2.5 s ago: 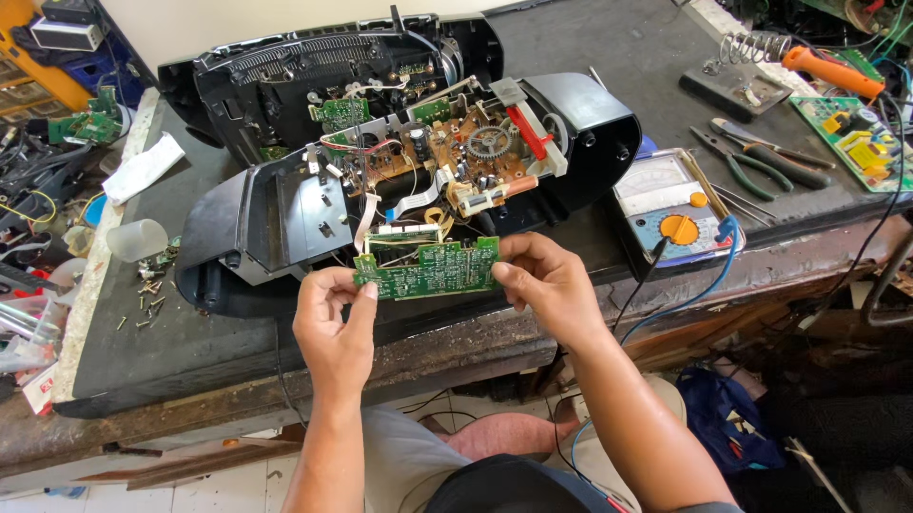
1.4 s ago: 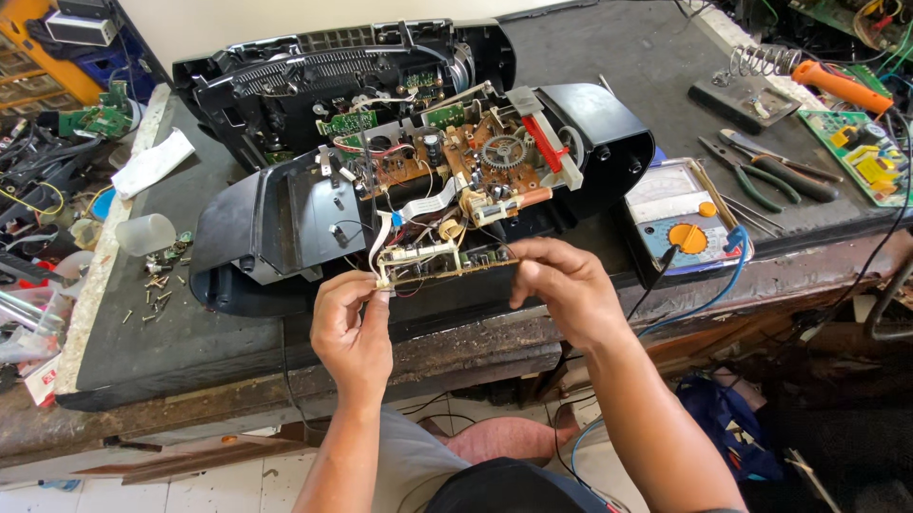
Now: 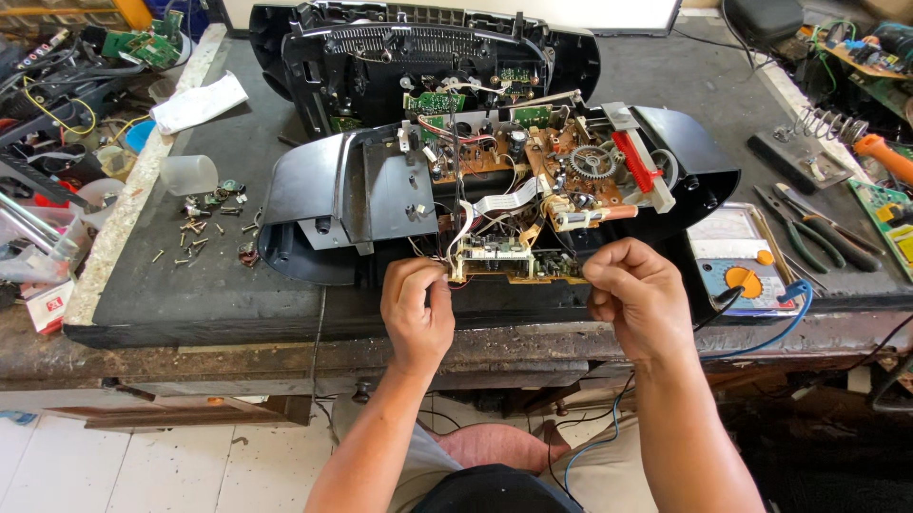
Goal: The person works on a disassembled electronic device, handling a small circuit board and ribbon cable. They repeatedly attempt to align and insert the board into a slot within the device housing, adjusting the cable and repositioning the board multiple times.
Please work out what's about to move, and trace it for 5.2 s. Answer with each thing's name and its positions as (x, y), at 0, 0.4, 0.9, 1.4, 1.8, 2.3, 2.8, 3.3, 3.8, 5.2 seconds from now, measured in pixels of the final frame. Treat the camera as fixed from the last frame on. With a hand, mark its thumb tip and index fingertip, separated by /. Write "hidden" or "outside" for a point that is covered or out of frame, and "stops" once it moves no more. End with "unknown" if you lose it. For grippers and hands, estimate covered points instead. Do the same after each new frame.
left hand: (438, 267)/(443, 274) (453, 272)/(441, 269) (425, 275)/(427, 263) (437, 258)/(414, 237) (426, 272)/(424, 263) (427, 265)/(417, 246) (421, 254)/(423, 259) (466, 283)/(450, 253) (460, 305)/(443, 279) (456, 272)/(474, 267)
right hand: (589, 266)/(593, 264) (587, 270)/(584, 258) (580, 267)/(577, 269) (591, 258)/(586, 263) (604, 254)/(586, 268) (577, 287)/(574, 280) (583, 280)/(595, 265) (581, 294)/(583, 270) (587, 310)/(580, 273) (536, 295)/(535, 292)

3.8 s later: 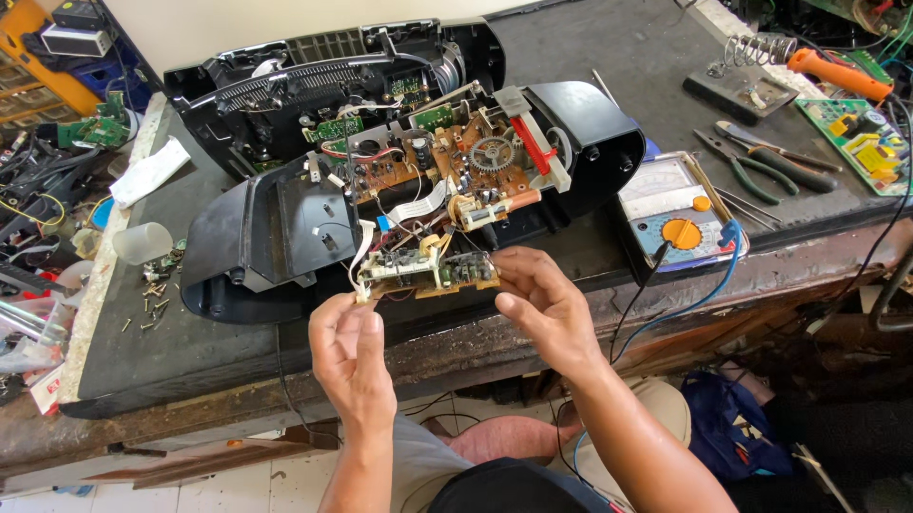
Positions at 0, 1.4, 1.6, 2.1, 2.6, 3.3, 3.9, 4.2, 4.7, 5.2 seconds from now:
small green and brown circuit board assembly: (428, 274) (426, 270) (413, 270) (398, 280) (400, 263) (382, 300) (426, 272) (444, 275) (429, 283) (434, 288)
narrow white ribbon cable: (359, 252) (359, 252) (359, 252) (381, 239) (391, 230) (395, 230) (379, 271) stops
left hand: (372, 321)/(354, 299) (366, 289)/(383, 281) (372, 278)/(372, 267) (381, 247)/(385, 227) (390, 227)/(393, 216) (393, 221)/(386, 225) (387, 315)/(379, 302) (409, 328)/(388, 299) (380, 327)/(367, 307) (384, 346)/(391, 323)
right hand: (503, 299)/(497, 263) (439, 297)/(436, 295) (418, 287)/(415, 279) (423, 295)/(386, 239) (424, 270)/(404, 236) (397, 294)/(377, 281) (412, 341)/(392, 321) (522, 274)/(524, 257) (504, 302)/(499, 286) (505, 285)/(511, 285)

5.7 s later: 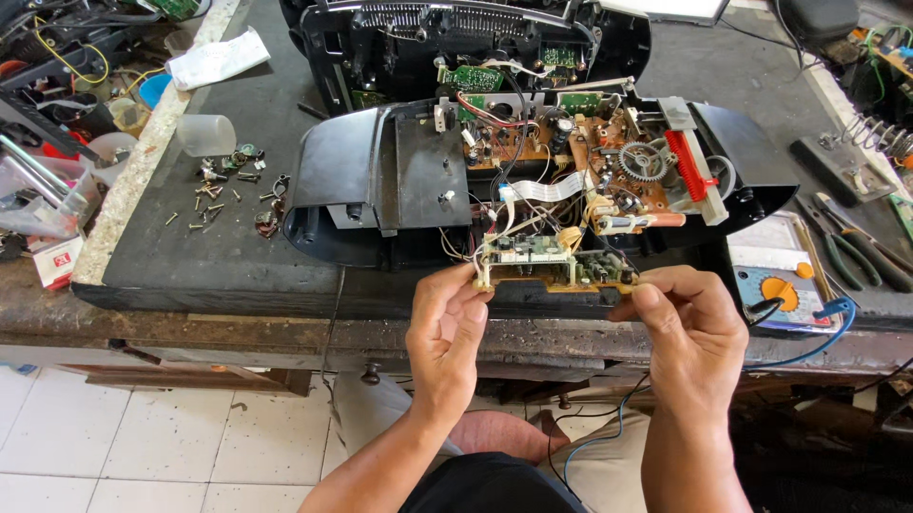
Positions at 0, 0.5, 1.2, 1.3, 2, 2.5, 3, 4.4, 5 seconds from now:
left hand: (477, 308)/(473, 268) (478, 314)/(463, 270) (474, 296)/(456, 266) (479, 296)/(460, 264) (507, 310)/(469, 271) (514, 295)/(477, 264) (500, 301)/(461, 259) (463, 256)/(488, 218) (477, 256)/(465, 255)
right hand: (642, 288)/(646, 290) (608, 325)/(617, 326) (612, 326)/(617, 327) (614, 322)/(620, 331) (620, 293)/(610, 274) (611, 277)/(592, 252) (589, 291)/(568, 291) (549, 271)/(529, 284) (555, 271)/(531, 270)

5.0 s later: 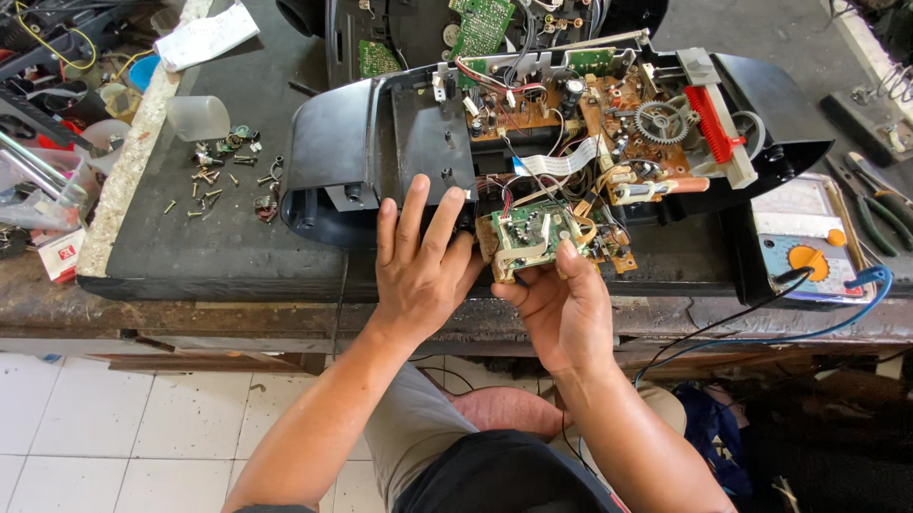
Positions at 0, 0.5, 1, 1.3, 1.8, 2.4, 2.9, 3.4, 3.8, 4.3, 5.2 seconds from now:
left hand: (483, 235)/(471, 235) (477, 227)/(470, 238) (480, 246)/(479, 243) (474, 266)/(481, 239) (508, 281)/(480, 237) (461, 243)/(469, 249) (474, 254)/(481, 239) (483, 266)/(483, 240) (508, 273)/(481, 238) (490, 272)/(478, 234) (484, 256)/(478, 255)
right hand: (567, 248)/(541, 248) (571, 250)/(541, 244) (567, 249)/(539, 245) (565, 251)/(536, 248) (563, 249)/(538, 249) (570, 253)/(540, 250) (561, 256)/(533, 243) (555, 258)/(530, 256) (565, 240)/(534, 244) (586, 228)/(545, 239) (606, 220)/(553, 239)

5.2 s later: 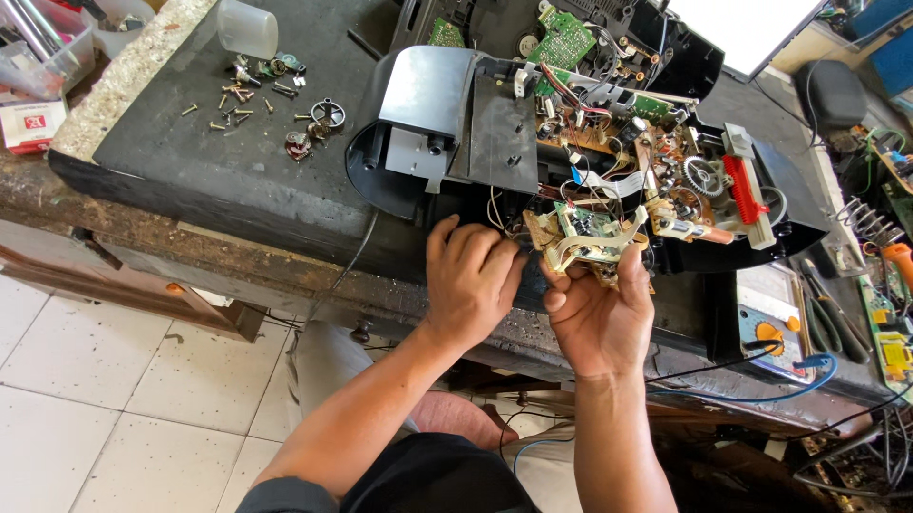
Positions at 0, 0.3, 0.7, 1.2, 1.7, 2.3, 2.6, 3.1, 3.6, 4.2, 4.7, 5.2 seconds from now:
small green and brown circuit board assembly: (589, 238) (591, 241) (592, 242) (592, 252) (595, 250) (593, 251) (583, 251) (587, 261) (602, 263) (601, 260) (614, 263) (588, 253)
left hand: (522, 253)/(519, 249) (517, 231)/(513, 235) (511, 228)/(514, 230) (509, 231)/(512, 231) (512, 245)/(513, 257) (521, 249)/(518, 243) (523, 259)/(510, 246) (537, 299)/(515, 251) (534, 290)/(512, 251) (532, 287)/(512, 253) (525, 284)/(516, 251) (530, 280)/(514, 245)
right hand: (649, 249)/(595, 253) (645, 255)/(594, 255) (640, 254)/(592, 255) (625, 266)/(586, 262) (625, 262)/(582, 257) (604, 266)/(584, 266) (608, 267)/(581, 263) (587, 274)/(575, 276) (593, 269)/(576, 273) (597, 268)/(582, 271) (600, 267)/(589, 283) (603, 265)/(580, 269)

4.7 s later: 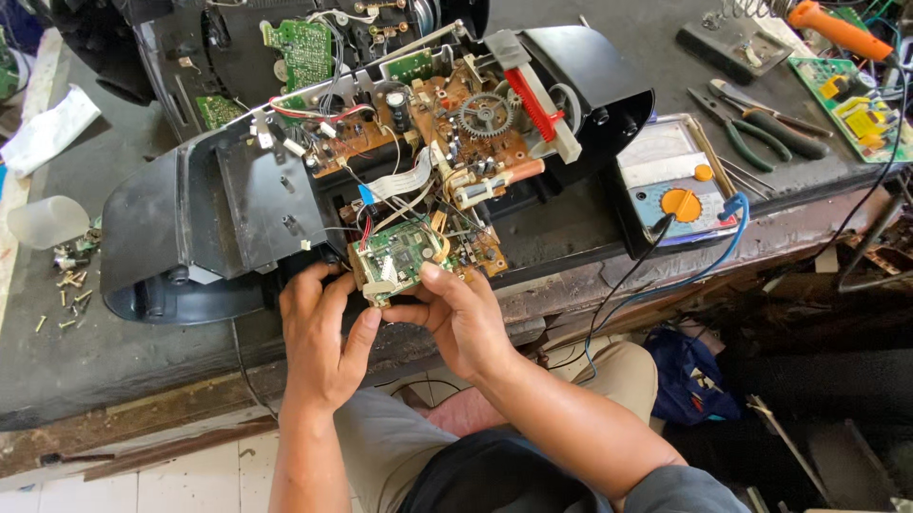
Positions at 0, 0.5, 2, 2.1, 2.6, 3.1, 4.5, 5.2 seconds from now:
small green and brown circuit board assembly: (422, 258) (400, 259) (407, 206) (407, 206) (407, 206) (407, 206) (424, 241) (414, 252)
black boombox housing with electronics: (388, 165) (388, 165) (395, 152) (390, 141) (364, 134) (347, 127) (403, 166) (372, 176)
left hand: (374, 314)/(360, 283) (368, 314)/(347, 284) (374, 245)/(334, 186) (367, 238)/(324, 176) (329, 189)/(298, 130) (337, 176)/(292, 126) (409, 278)/(354, 215) (358, 262)/(360, 265)
right hand: (421, 265)/(416, 287) (426, 259)/(405, 277) (538, 247)/(542, 230) (529, 245)/(532, 228) (480, 204)/(490, 198) (494, 171)/(492, 160) (478, 236)/(474, 248) (459, 243)/(465, 251)

